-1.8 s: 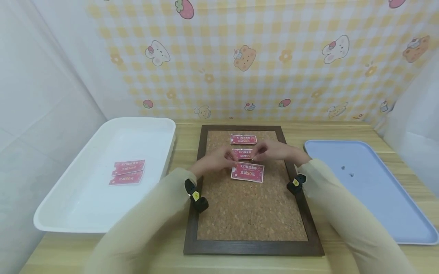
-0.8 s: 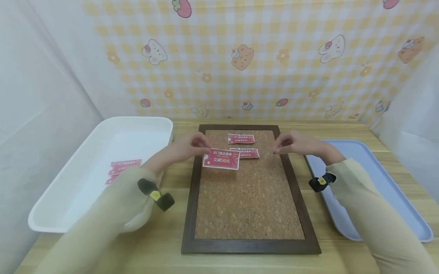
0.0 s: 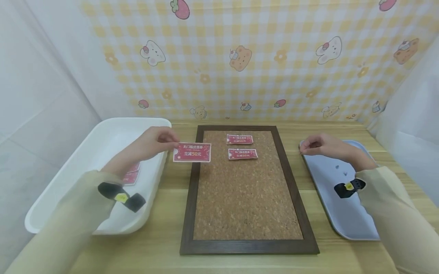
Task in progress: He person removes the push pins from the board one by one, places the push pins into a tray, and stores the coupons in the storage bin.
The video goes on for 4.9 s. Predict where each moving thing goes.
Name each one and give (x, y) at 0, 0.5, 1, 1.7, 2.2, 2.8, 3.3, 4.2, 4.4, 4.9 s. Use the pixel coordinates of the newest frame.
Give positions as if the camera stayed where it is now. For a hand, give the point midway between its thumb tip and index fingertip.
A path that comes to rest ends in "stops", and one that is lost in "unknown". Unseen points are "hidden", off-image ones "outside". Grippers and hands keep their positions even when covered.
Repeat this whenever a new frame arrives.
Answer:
pink coupon: (192, 152) (169, 148) (150, 146) (135, 150) (132, 156) (128, 157) stops
small metal push pin: (301, 152) (313, 154) (322, 155) (329, 159) (332, 160) stops
left hand: (175, 144) (151, 140) (130, 139) (116, 144) (116, 148) (111, 150) (114, 153) (110, 145) (114, 142) (145, 136)
right hand: (301, 151) (312, 153) (322, 154) (329, 158) (332, 161) (332, 163) (331, 163) (332, 158) (328, 154) (303, 150)

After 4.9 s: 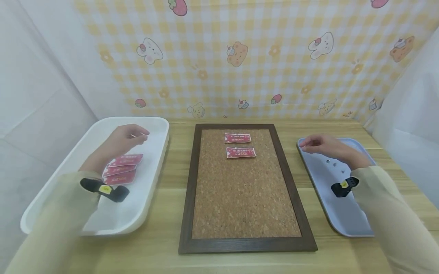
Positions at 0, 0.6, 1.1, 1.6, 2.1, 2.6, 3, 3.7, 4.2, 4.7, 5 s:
left hand: (142, 136) (188, 133) (211, 143) (224, 148) stops
right hand: (301, 148) (268, 149) (247, 150) (236, 147) stops

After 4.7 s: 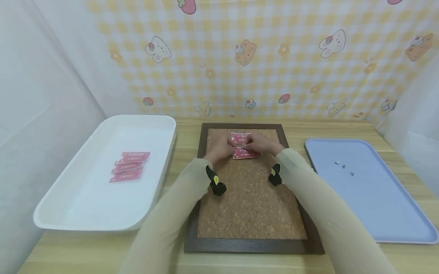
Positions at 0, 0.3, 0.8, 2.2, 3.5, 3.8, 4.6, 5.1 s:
pink coupon: (245, 153) (246, 153) (245, 155) (228, 145) (170, 127) (155, 125) (131, 135) (129, 143)
small metal push pin: (242, 147) (243, 146) (242, 147) (267, 140) (313, 136) (326, 137) (341, 141) (343, 146)
left hand: (233, 149) (233, 149) (234, 147) (215, 132) (151, 114) (136, 113) (110, 126) (111, 136)
right hand: (241, 147) (242, 147) (242, 148) (266, 139) (313, 135) (326, 136) (340, 140) (343, 145)

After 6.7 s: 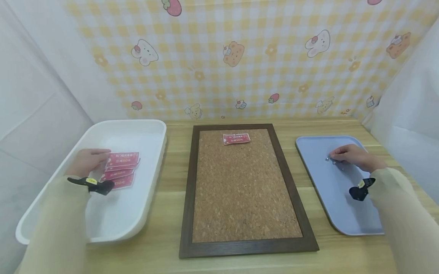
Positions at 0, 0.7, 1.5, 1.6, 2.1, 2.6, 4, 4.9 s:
left hand: (103, 153) (104, 146) (152, 129) (161, 129) (198, 128) (214, 132) (223, 137) (223, 137)
right hand: (331, 156) (332, 148) (294, 139) (288, 139) (259, 138) (241, 136) (233, 133) (233, 133)

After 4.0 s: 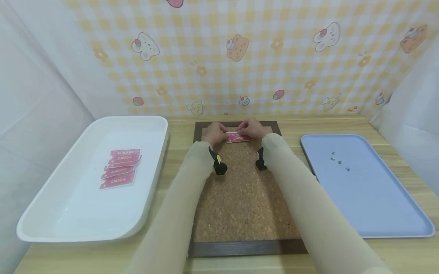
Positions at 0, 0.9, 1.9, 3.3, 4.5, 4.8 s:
pink coupon: (238, 136) (238, 136) (238, 136) (241, 132) (222, 121) (212, 122)
small metal push pin: (237, 132) (237, 132) (237, 132) (240, 122) (253, 114) (268, 113)
left hand: (226, 135) (226, 135) (226, 134) (230, 125) (207, 111) (195, 112)
right hand: (236, 131) (236, 131) (236, 131) (237, 124) (252, 112) (266, 111)

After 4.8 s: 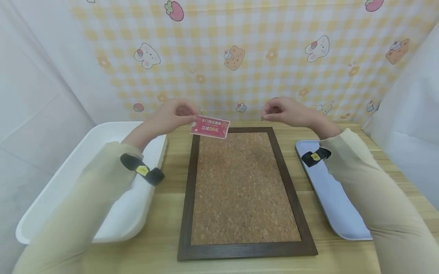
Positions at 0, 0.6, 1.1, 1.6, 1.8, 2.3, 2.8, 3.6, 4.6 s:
pink coupon: (210, 126) (184, 125) (161, 127) (141, 130) (134, 132) (121, 137) (116, 146) (120, 151) (125, 153)
small metal push pin: (263, 119) (288, 122) (303, 125) (314, 129) (318, 131) (326, 136) (332, 144) (339, 154) (336, 159)
left hand: (194, 117) (166, 115) (142, 115) (121, 120) (113, 121) (100, 129) (96, 140) (100, 147) (105, 149)
right hand: (262, 117) (288, 120) (303, 125) (313, 128) (317, 130) (327, 135) (333, 144) (339, 154) (337, 161)

